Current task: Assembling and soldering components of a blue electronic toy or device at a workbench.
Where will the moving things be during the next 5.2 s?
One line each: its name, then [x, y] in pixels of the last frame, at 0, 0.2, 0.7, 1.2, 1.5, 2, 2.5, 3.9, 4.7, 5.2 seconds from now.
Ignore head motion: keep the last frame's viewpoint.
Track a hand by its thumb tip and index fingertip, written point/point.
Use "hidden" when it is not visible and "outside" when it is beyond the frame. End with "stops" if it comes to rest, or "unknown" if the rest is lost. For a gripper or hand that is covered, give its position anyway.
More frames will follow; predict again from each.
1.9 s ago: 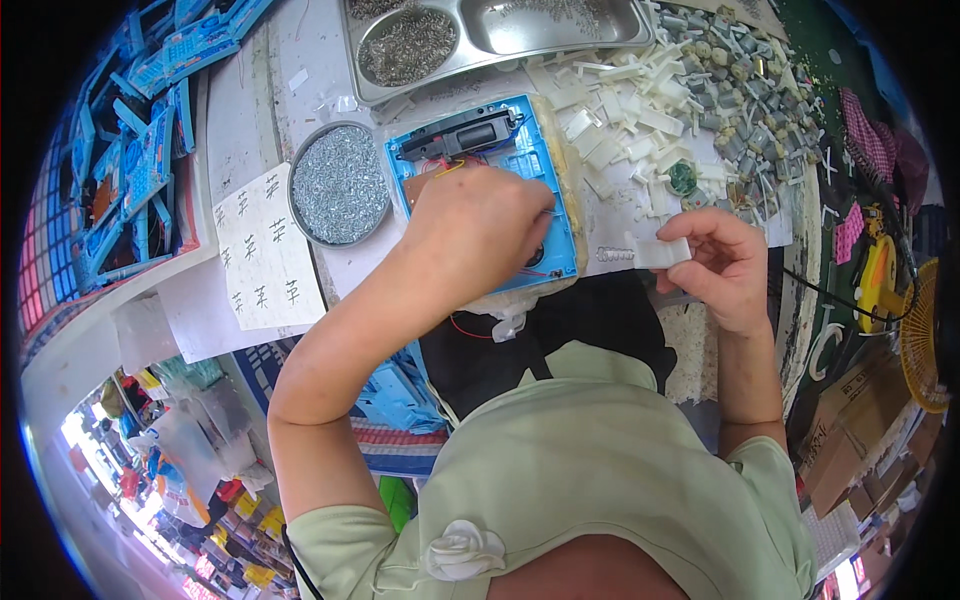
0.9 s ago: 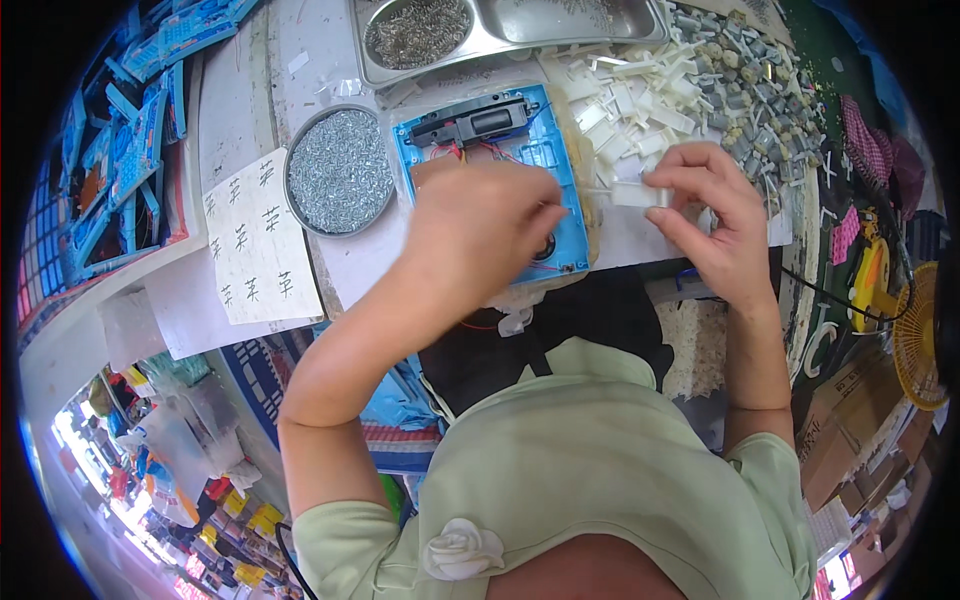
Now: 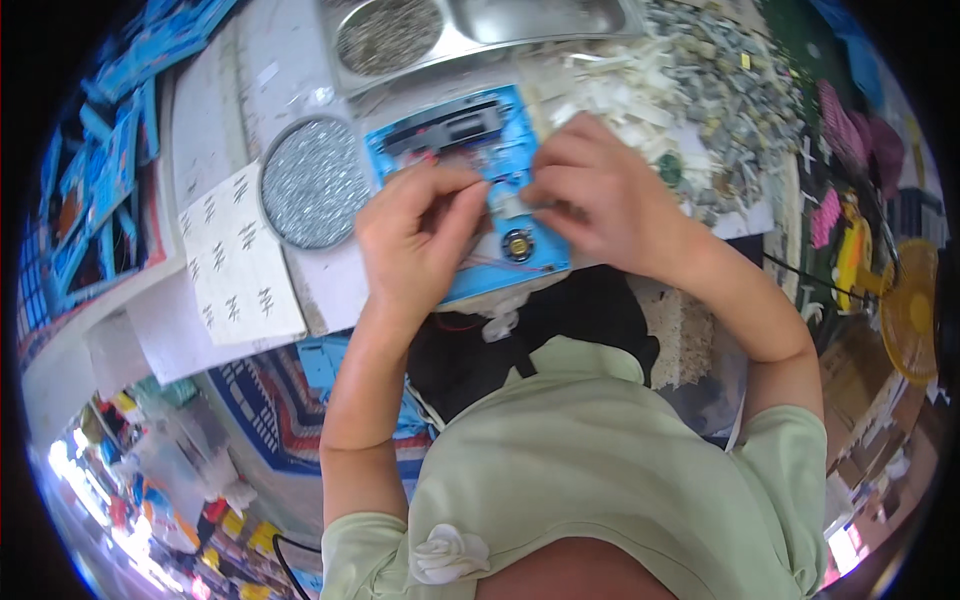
small grey metal motor: hidden hidden [690, 126] [709, 159] [767, 162] [775, 155] [752, 169] [577, 231] [568, 290] [549, 262]
left hand: [484, 190]/[473, 186] [469, 194]/[461, 177] [634, 181]/[608, 132] [681, 155]/[681, 134] [731, 168]/[754, 157] outside outside [557, 260]/[537, 231] [531, 289]/[526, 274] [519, 284]/[510, 267]
right hand: [548, 215]/[534, 192] [571, 218]/[558, 194] [690, 145]/[695, 124] [687, 183]/[696, 144] [751, 173]/[731, 132] [769, 184]/[765, 133] [740, 193]/[738, 146] [577, 266]/[564, 198] [571, 304]/[570, 283] [571, 276]/[564, 261]

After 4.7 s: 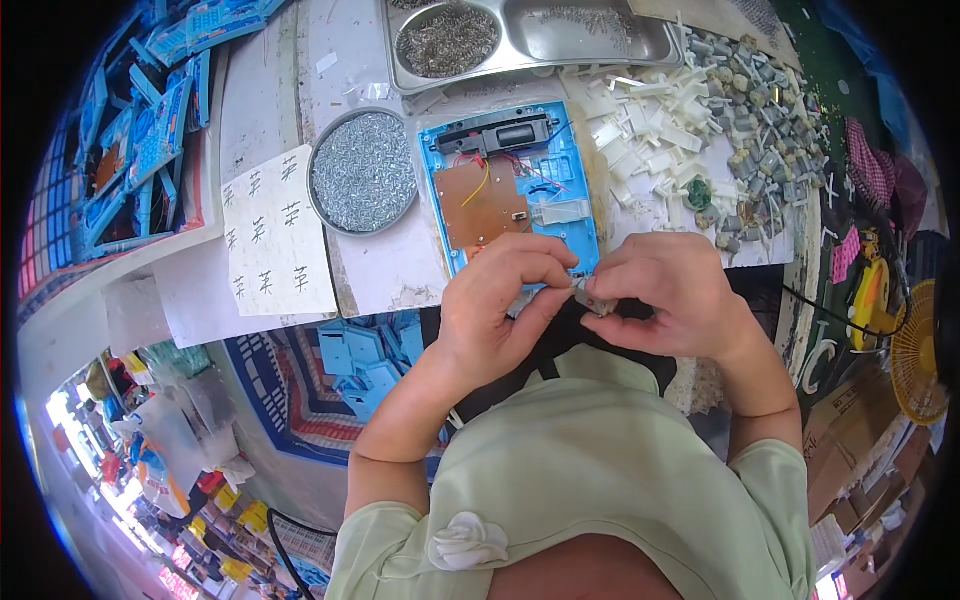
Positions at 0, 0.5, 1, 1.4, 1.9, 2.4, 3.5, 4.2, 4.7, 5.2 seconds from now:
small grey metal motor: [595, 295] [579, 268] [636, 171] [563, 169] stops
left hand: [560, 292]/[558, 277] [550, 286]/[544, 268] [546, 216]/[545, 205] [515, 233]/[520, 215] [498, 181]/[498, 149] [475, 176]/[482, 158] [536, 173]/[539, 159] [529, 154]/[531, 141] [543, 183]/[547, 175] [546, 184]/[547, 178]
right hand: [596, 310]/[599, 288] [599, 285]/[594, 268] [636, 193]/[637, 156] [574, 187]/[566, 156] [577, 186]/[570, 155] [563, 148]/[565, 134] [559, 175]/[568, 161] [541, 217]/[557, 210] [858, 278]/[861, 262] [905, 263]/[899, 248]

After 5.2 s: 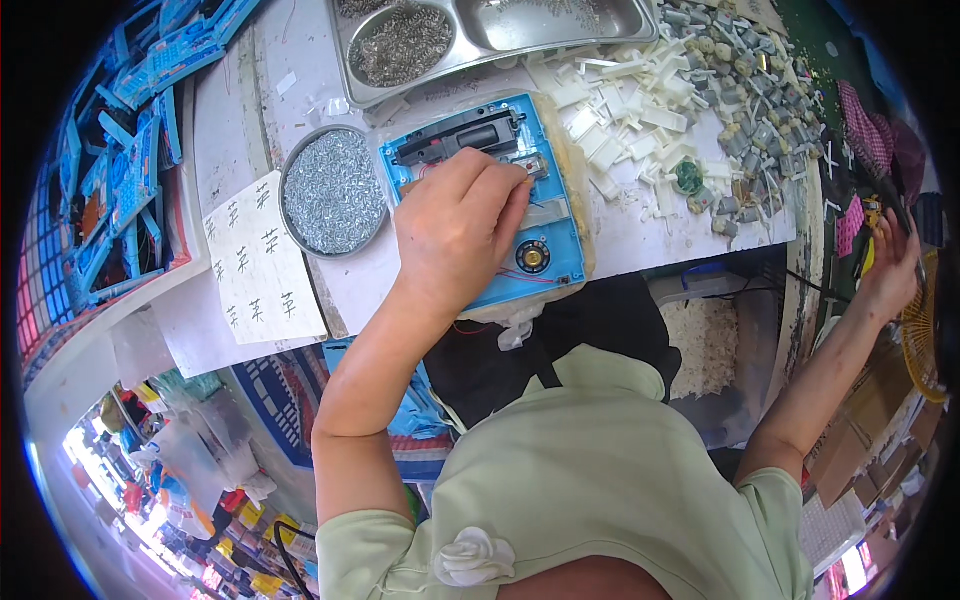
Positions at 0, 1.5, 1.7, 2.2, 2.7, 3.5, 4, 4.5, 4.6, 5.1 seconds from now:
black soldering iron: [891, 199] [674, 226] [670, 230] [683, 227] [689, 227] [693, 223] [690, 216] [681, 215] [681, 216] [670, 214]
right hand: [911, 231]/[904, 214] [639, 236]/[647, 201] [637, 240]/[646, 209] [646, 234]/[655, 200] [649, 235]/[662, 201] [651, 230]/[663, 196] [650, 224]/[662, 189] [640, 226]/[650, 189] [641, 226]/[650, 189] [633, 223]/[638, 191]

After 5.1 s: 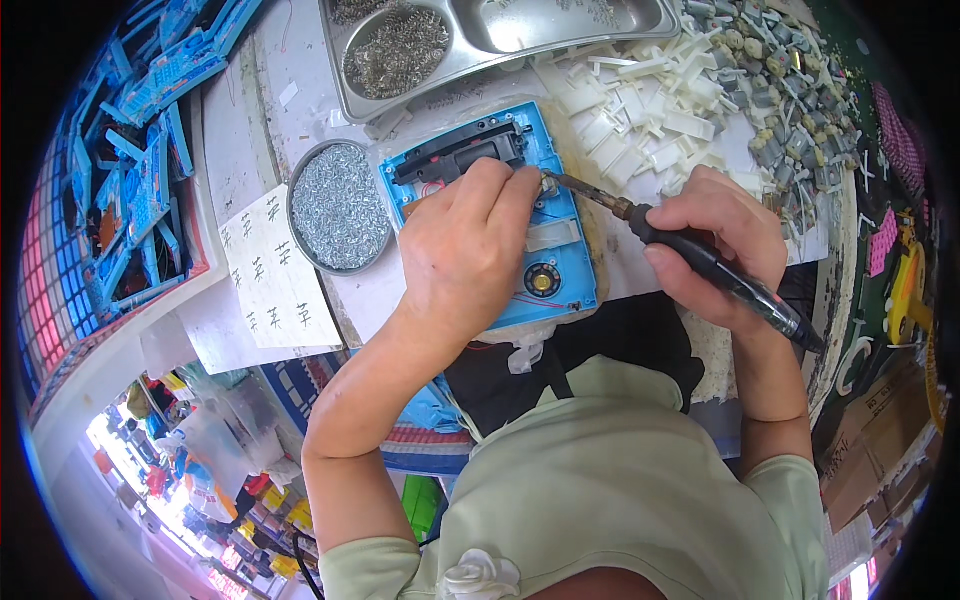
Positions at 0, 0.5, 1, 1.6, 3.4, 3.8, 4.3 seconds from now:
black soldering iron: [690, 249] [688, 252] [704, 250] [717, 238] [697, 239] [663, 239] [631, 247]
left hand: [518, 196]/[530, 176] [515, 197]/[530, 176] [516, 206]/[531, 176] [454, 244]/[466, 225] [479, 203]/[474, 194] [468, 201]/[462, 197] [471, 193]/[461, 197]
right hand: [651, 249]/[658, 215] [648, 250]/[659, 213] [662, 249]/[674, 210] [689, 242]/[698, 203] [666, 244]/[675, 200] [621, 240]/[629, 198] [594, 250]/[596, 210]

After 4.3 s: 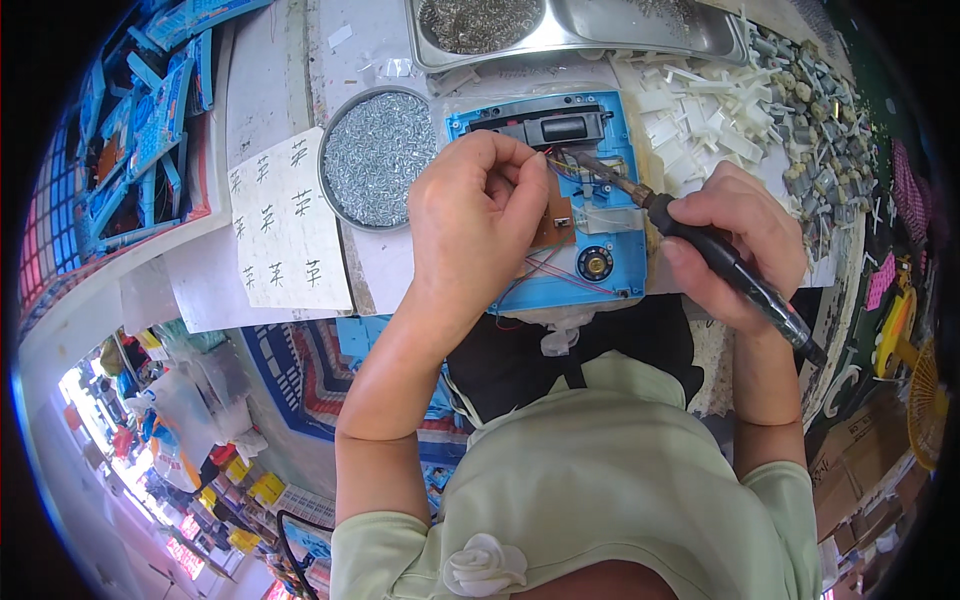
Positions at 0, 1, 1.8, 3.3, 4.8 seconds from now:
black soldering iron: [702, 242] [691, 244] [685, 237] [689, 239] [727, 259]
right hand: [663, 239]/[679, 201] [653, 240]/[669, 203] [650, 233]/[660, 202] [654, 231]/[661, 205] [687, 248]/[707, 217]

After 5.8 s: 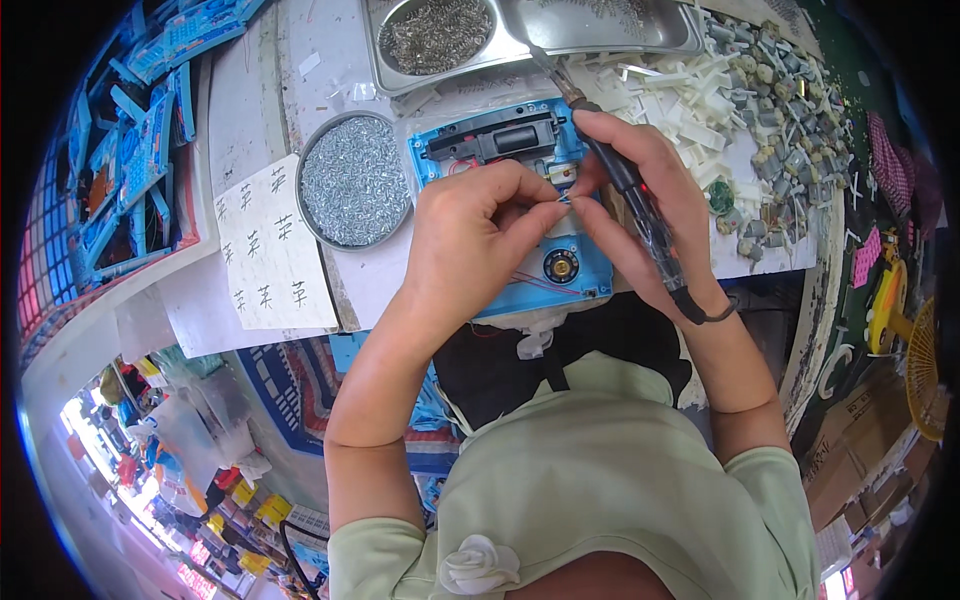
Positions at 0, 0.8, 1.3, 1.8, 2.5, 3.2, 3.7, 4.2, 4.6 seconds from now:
black soldering iron: [619, 172] [697, 321] [686, 318] [688, 319] [701, 313] [691, 315] [682, 316] [691, 319] [707, 318]
left hand: [550, 211]/[542, 200] [548, 251]/[551, 241] [546, 251]/[552, 242] unknown
right hand: [587, 200]/[578, 123] [675, 329]/[677, 298] [662, 322]/[662, 297] [663, 321]/[663, 292] [675, 319]/[680, 286] [665, 321]/[669, 292] [655, 319]/[654, 292] [665, 319]/[668, 293] [681, 323]/[687, 290]

